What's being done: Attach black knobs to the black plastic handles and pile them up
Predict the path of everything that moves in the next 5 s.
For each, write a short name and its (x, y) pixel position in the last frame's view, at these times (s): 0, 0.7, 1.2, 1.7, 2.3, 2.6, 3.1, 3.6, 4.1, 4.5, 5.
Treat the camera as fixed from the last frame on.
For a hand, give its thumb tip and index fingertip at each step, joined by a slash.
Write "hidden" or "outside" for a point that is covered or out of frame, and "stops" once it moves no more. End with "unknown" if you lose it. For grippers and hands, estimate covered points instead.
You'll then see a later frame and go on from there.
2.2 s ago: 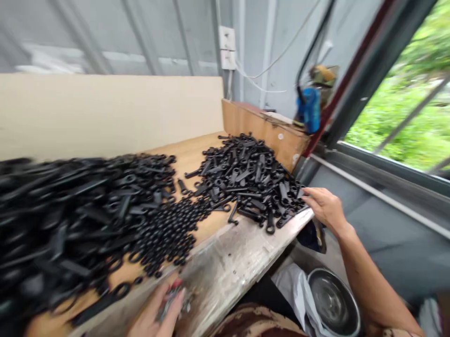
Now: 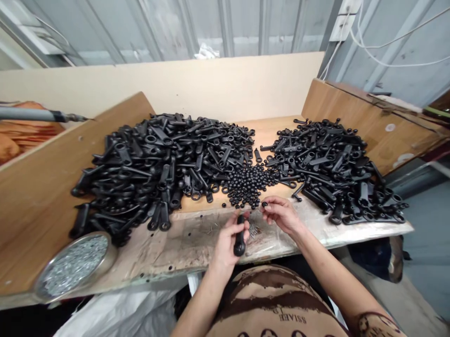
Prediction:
black plastic handle: (240, 236) (244, 312) (228, 256) (249, 227) (255, 228) (258, 229) (314, 221) hidden hidden hidden hidden
small black knob: (264, 204) (272, 227) (264, 228) (259, 222) (263, 222) (265, 223) hidden hidden hidden hidden hidden
left hand: (245, 229)/(244, 215) (250, 315)/(256, 295) (233, 251)/(236, 238) (257, 236)/(256, 233) (260, 235)/(264, 229) (261, 230)/(261, 218) (279, 235)/(271, 209) (261, 232)/(252, 215) (243, 230)/(234, 216) (225, 240)/(217, 229) (222, 243)/(215, 231)
right hand: (266, 209)/(264, 204) (272, 231)/(271, 230) (262, 232)/(262, 230) (262, 223)/(256, 219) (266, 220)/(260, 220) (269, 220)/(263, 222) (326, 229)/(316, 226) (394, 189)/(391, 188) (384, 181)/(378, 179) (273, 163)/(270, 163) (258, 159)/(259, 160)

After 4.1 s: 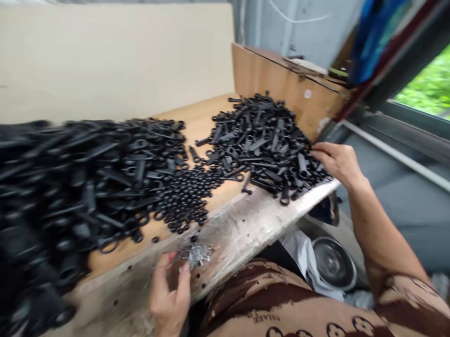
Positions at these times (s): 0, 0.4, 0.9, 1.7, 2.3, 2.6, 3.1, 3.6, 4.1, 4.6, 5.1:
black plastic handle: (194, 154) (194, 154) (192, 152) (128, 291) (139, 291) (142, 288) (140, 299) (197, 275) (206, 251) (203, 254) (207, 251)
left hand: (188, 265)/(171, 252) (167, 288)/(152, 281) (165, 294)/(150, 284) (123, 292)/(131, 268) (145, 277)/(148, 269) (146, 277)/(151, 267) (145, 289)/(146, 277) (201, 272)/(204, 255) (211, 258)/(212, 244) (204, 261)/(198, 241) (205, 264)/(196, 241)
right hand: (313, 153)/(309, 151) (206, 163)/(205, 163) (194, 160)/(197, 159) (150, 300)/(156, 294) (193, 163)/(195, 165) (194, 165)/(194, 168) (213, 205)/(217, 208) (231, 230)/(232, 233) (212, 258)/(205, 252) (205, 266)/(202, 255) (208, 262)/(202, 258)

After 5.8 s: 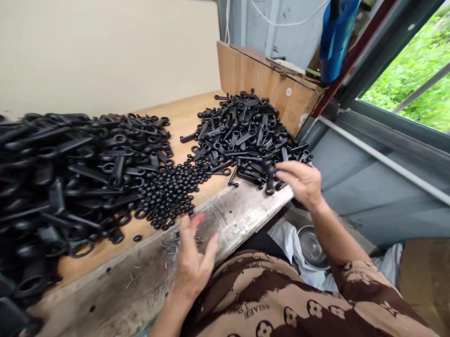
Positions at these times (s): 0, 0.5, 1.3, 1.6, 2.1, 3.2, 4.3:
black plastic handle: outside outside outside outside outside (183, 251) (201, 230)
left hand: (216, 236)/(190, 213) (187, 249)/(166, 231) outside (15, 327)/(9, 324) (33, 313)/(45, 311) (193, 253)/(197, 236) (196, 239)/(192, 223)
right hand: (278, 174)/(275, 168) (294, 142)/(294, 139) (194, 214)/(192, 212) (195, 214)/(197, 215) (194, 215)/(196, 215) (199, 257)/(189, 259) (200, 229)/(199, 229)

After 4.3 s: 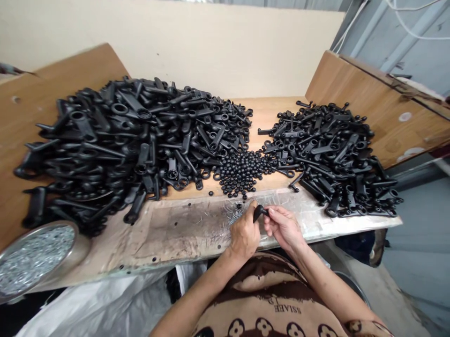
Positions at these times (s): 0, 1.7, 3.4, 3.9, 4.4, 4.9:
black plastic handle: hidden hidden hidden hidden (192, 227) (250, 207)
small black knob: hidden hidden hidden hidden (339, 216) (267, 210)
right hand: (269, 211)/(265, 211) (363, 173)/(363, 173) unknown

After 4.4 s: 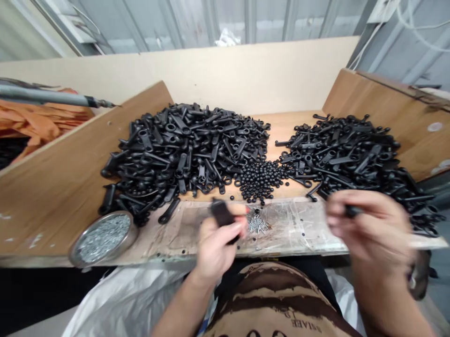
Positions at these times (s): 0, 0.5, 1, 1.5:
black plastic handle: (224, 217) (269, 209) (267, 213) (268, 214)
small black knob: (350, 212) (285, 211) (289, 208) (289, 213)
left hand: (247, 221)/(251, 217) (273, 215)/(277, 209) (269, 209)/(273, 211) (279, 221)/(278, 215)
right hand: (333, 215)/(326, 200) (289, 212)/(282, 208) (291, 209)/(286, 204) (291, 216)/(286, 210)

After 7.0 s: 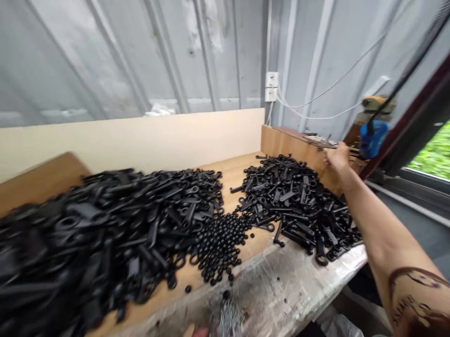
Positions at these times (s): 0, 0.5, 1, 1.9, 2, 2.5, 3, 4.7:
black plastic handle: hidden outside outside outside outside (238, 291) (240, 288) hidden

